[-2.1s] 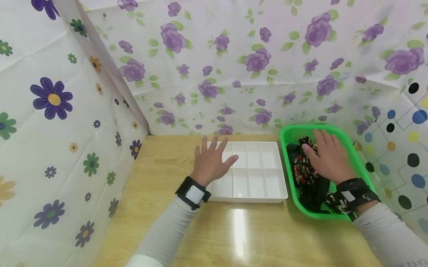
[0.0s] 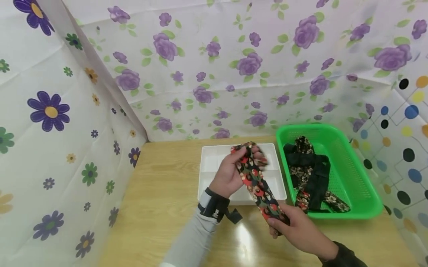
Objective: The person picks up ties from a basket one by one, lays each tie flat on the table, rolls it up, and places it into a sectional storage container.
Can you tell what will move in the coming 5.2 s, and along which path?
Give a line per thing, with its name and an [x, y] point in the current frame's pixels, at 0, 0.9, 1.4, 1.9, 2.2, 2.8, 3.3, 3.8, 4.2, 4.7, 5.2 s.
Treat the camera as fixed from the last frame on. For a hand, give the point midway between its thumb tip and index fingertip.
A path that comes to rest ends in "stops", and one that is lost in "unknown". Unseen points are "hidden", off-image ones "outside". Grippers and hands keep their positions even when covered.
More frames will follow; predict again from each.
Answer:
red floral patterned necktie: [257, 185] [215, 180] [197, 181] [275, 194] [281, 212] [274, 231] [265, 232] [263, 232] [276, 232] stops
left hand: [247, 146] [192, 124] [162, 123] [267, 182] [264, 209] [198, 226] [165, 219] [169, 214] [174, 216] [179, 220] [176, 222]
right hand: [261, 213] [250, 259] [257, 251] [262, 185] [298, 191] [334, 216] [347, 230] unknown

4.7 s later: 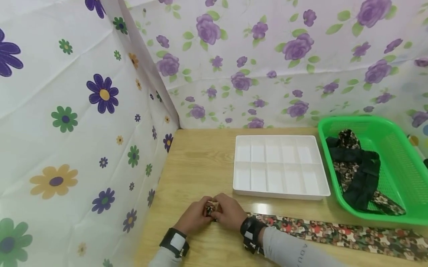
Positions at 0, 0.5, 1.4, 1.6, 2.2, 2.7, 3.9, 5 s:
red floral patterned necktie: [318, 231] [315, 231] [311, 230] [310, 229] [308, 229] [308, 229] [313, 231] [312, 231]
left hand: [212, 207] [209, 210] [206, 215] [206, 216] [204, 212] [209, 210] [212, 213] [214, 212]
right hand: [209, 206] [206, 213] [207, 217] [207, 217] [205, 210] [207, 211] [215, 216] [215, 215]

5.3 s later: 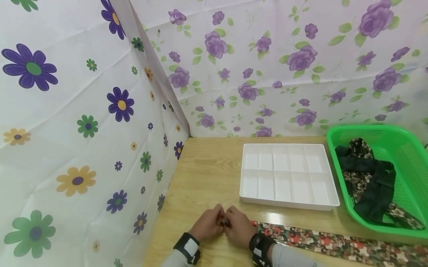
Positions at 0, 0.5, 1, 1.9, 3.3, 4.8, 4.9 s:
red floral patterned necktie: [323, 243] [326, 242] [329, 243] [332, 244] stops
left hand: [221, 219] [225, 220] [228, 219] [232, 220] [235, 219] [239, 221] [240, 221]
right hand: [223, 222] [227, 223] [231, 224] [237, 226] [238, 226] [240, 223] [241, 223]

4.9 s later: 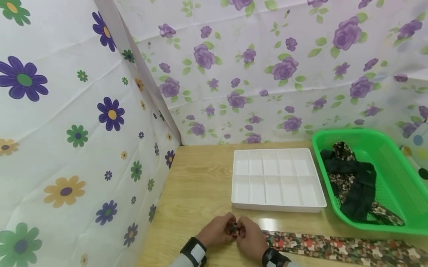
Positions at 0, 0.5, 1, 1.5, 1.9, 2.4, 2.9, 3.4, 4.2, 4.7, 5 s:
left hand: [232, 227] [232, 228] [234, 230] [235, 230] [235, 229] [236, 228] [239, 227] stops
right hand: [234, 229] [236, 232] [240, 234] [241, 235] [240, 233] [239, 229] [240, 230] [239, 229] [243, 231] stops

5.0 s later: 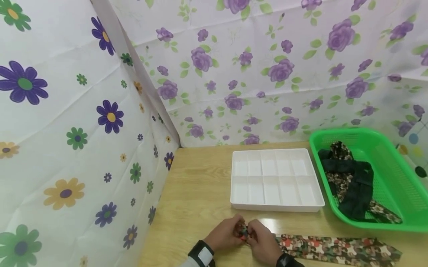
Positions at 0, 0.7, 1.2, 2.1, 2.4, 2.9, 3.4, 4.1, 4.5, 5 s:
red floral patterned necktie: [316, 248] [315, 248] [315, 249] [311, 250] [311, 250] [309, 250] [307, 251] [306, 251] [305, 251] [302, 250]
left hand: [241, 229] [244, 227] [246, 230] [246, 232] [247, 231] [248, 233] stops
right hand: [245, 232] [246, 233] [248, 232] [249, 235] [246, 231] [247, 234] [250, 236] [254, 238] [251, 232] [254, 239]

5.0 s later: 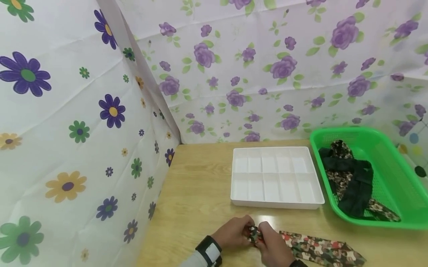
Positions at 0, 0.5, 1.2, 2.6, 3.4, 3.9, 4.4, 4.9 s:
red floral patterned necktie: [301, 246] [300, 246] [299, 245] [257, 234] stops

